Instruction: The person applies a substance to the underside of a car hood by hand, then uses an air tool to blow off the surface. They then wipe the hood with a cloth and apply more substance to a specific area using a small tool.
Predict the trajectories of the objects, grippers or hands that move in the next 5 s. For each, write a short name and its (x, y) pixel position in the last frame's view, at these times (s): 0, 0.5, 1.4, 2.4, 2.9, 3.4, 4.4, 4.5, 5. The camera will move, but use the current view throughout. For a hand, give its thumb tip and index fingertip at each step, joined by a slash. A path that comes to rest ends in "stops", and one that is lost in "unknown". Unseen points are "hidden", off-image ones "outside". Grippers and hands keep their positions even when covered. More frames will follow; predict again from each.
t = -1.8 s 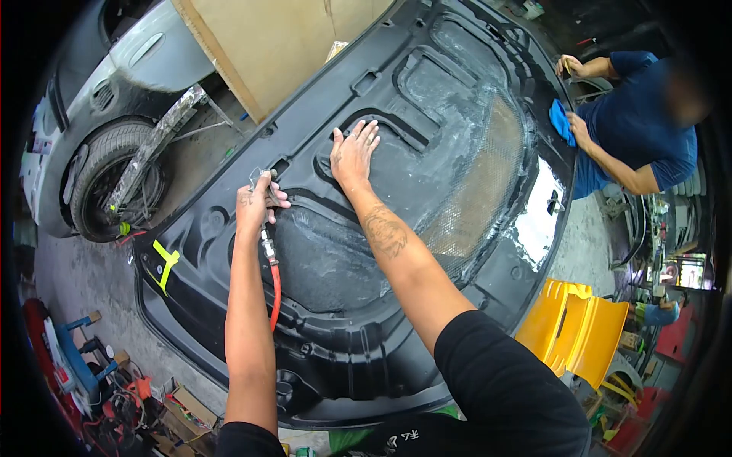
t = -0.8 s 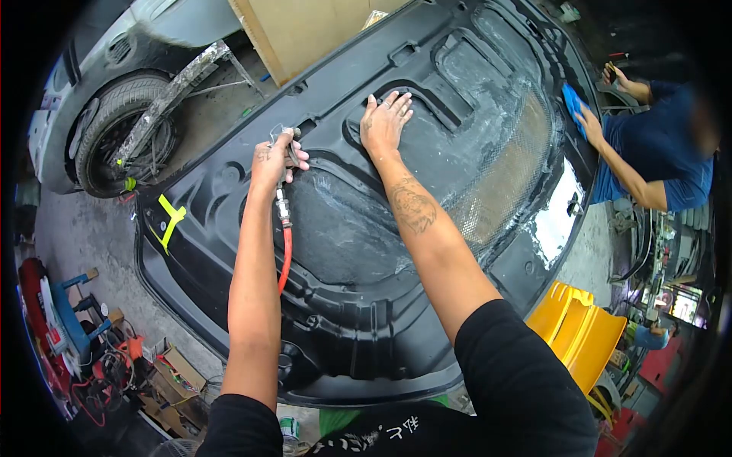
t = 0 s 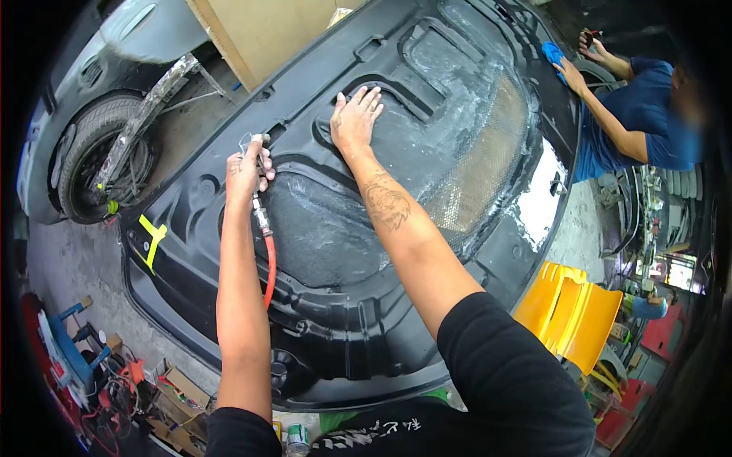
metal air gun with red hose: (255, 177) (257, 180) (257, 177) (273, 237) (307, 254) (360, 235) (423, 246) (415, 295) (374, 425)
left hand: (259, 134)/(267, 149) (259, 136)/(268, 146) (257, 137)/(268, 148) (264, 194)/(281, 205) (300, 215)/(315, 228) (373, 226)/(355, 231) (431, 250)/(415, 249) (427, 294)/(411, 294) (391, 424)/(379, 420)
right hand: (340, 93)/(368, 85) (339, 94)/(368, 84) (339, 94)/(366, 84) (313, 169)/(305, 138) (340, 197)/(325, 175) (352, 195)/(340, 171) (381, 173)/(381, 145) (393, 217)/(391, 188) (414, 356)/(419, 335)

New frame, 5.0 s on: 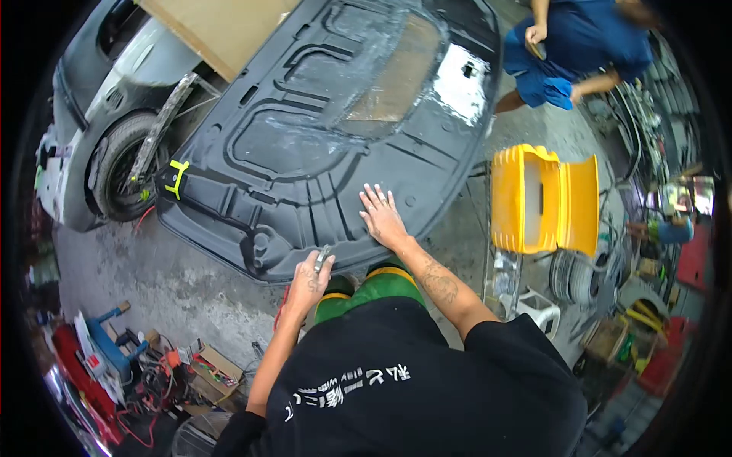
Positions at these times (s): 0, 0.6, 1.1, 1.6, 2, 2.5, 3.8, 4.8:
metal air gun with red hose: (321, 258) (403, 248) (477, 208) (480, 146) (438, 120) (412, 110) (195, 298) (201, 211)
left hand: (334, 255)/(328, 257) (406, 252)/(396, 250) (468, 212)/(464, 186) (483, 150)/(473, 142) (444, 119)/(432, 120) (420, 106)/(409, 109) (198, 293)/(203, 299) (205, 214)/(205, 223)
right hand: (363, 211)/(362, 191) (405, 221)/(418, 197) (415, 199)/(420, 177) (437, 174)/(448, 150) (428, 151)/(433, 126) (414, 141)/(416, 115) unknown

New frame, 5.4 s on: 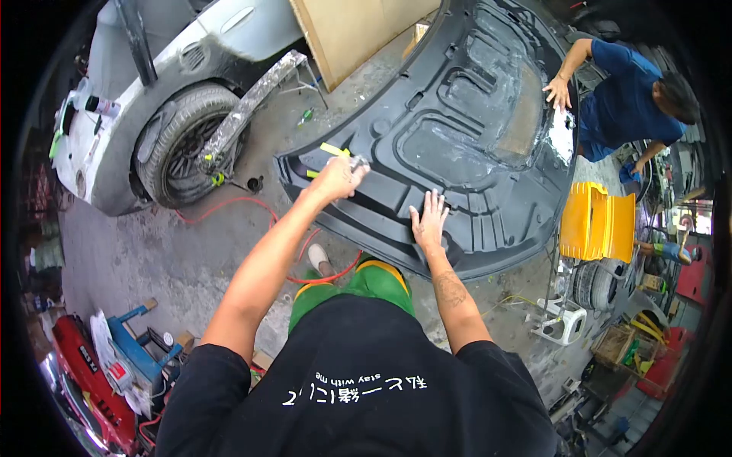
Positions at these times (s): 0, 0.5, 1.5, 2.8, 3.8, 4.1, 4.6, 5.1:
metal air gun with red hose: (356, 163) (395, 103) (388, 132) (393, 157) (375, 173) (388, 187) (379, 278) (395, 302)
left hand: (369, 167)/(358, 176) (402, 106)/(383, 107) (396, 134)/(378, 135) (399, 157)/(390, 159) (385, 171)/(376, 175) (400, 187)/(390, 189) (391, 281)/(378, 279) (411, 305)/(399, 300)
right hand: (410, 205)/(429, 188) (381, 127)/(395, 110) (375, 149)/(392, 131) (378, 145)/(394, 134) (377, 154)/(392, 139) (416, 199)/(424, 178) (432, 272)/(448, 251) (427, 280)/(443, 250)

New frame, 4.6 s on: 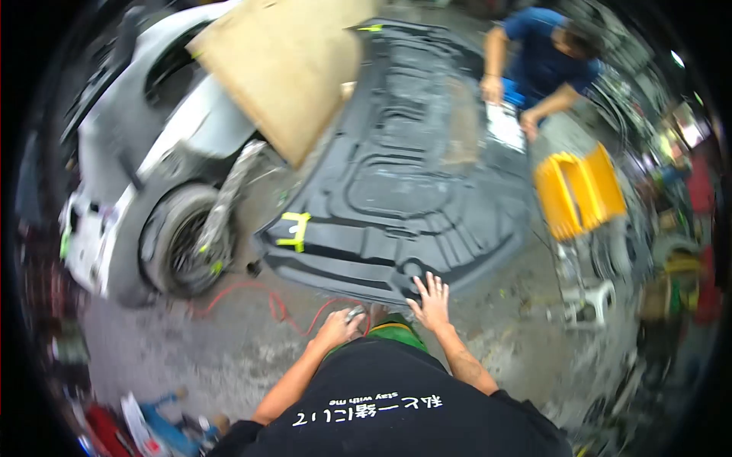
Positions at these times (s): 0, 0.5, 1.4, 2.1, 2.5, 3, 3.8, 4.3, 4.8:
metal air gun with red hose: (353, 314) (371, 331) (415, 291) (389, 305) (357, 275) (383, 268) (398, 284) (414, 284) (396, 286)
left hand: (363, 313)/(354, 316) (386, 330)/(376, 329) (423, 287)/(415, 294) (393, 307)/(383, 312) (366, 272)/(359, 285) (387, 265)/(384, 280) (410, 282)/(399, 296) (425, 285)/(414, 297) (403, 279)/(396, 286)
right hand: (408, 298)/(416, 274) (406, 307)/(413, 275) (426, 285)/(423, 258) (390, 284)/(385, 265) (371, 325)/(359, 312) (389, 330)/(378, 324) (426, 249)/(414, 237) (424, 242)/(414, 235) (419, 233)/(408, 231)

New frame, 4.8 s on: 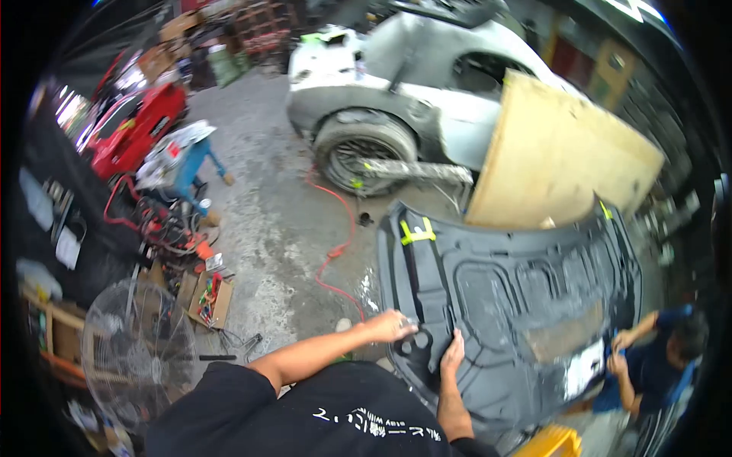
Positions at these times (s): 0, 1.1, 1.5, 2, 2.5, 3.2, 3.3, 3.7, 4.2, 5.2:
metal air gun with red hose: (407, 324) (418, 311) (417, 291) (448, 329) (465, 358) (472, 379) (468, 370) (371, 327) (364, 282) (398, 341)
left hand: (416, 327)/(406, 326) (428, 316)/(414, 315) (445, 288)/(432, 280) (313, 296)/(308, 295) (381, 302)/(375, 301) (377, 342)/(372, 345) (370, 343)/(367, 343) (380, 310)/(382, 315) (376, 285)/(374, 284) (392, 340)/(390, 335)
right hand: (457, 335)/(455, 326) (410, 330)/(418, 318) (395, 301)/(383, 302) (425, 333)/(422, 332) (449, 366)/(443, 366) (460, 380)/(453, 383) (454, 378)/(447, 378) (373, 358)/(375, 355) (409, 356)/(417, 343) unknown

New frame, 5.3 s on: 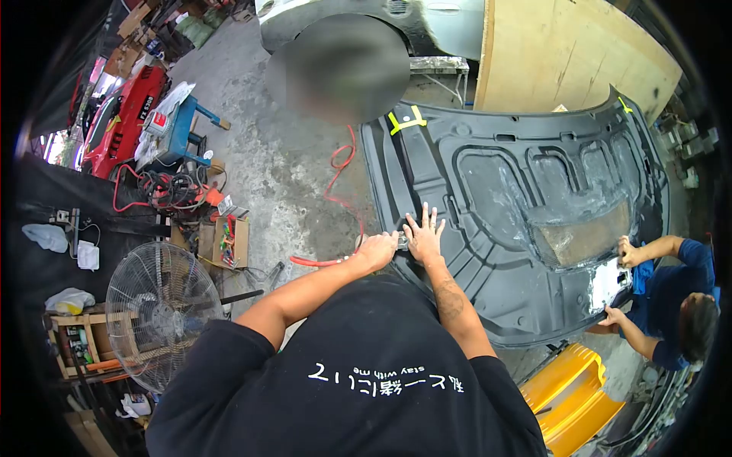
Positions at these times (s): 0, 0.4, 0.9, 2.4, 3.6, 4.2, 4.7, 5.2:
metal air gun with red hose: (397, 241) (396, 241) (379, 185) (367, 99) (337, 86) (357, 89) (354, 94) (359, 90)
left hand: (390, 240)/(388, 236) (388, 240)/(386, 236) (375, 183)/(371, 184) (366, 100)/(366, 98) (346, 85)/(340, 94) (363, 88)/(360, 93) stops
right hand: (405, 226)/(407, 211) (405, 227)/(407, 213) (401, 223)/(412, 207) (397, 264)/(432, 251) (428, 130)/(434, 131) (392, 85)/(394, 88) (387, 88)/(391, 90) (386, 88)/(390, 90)

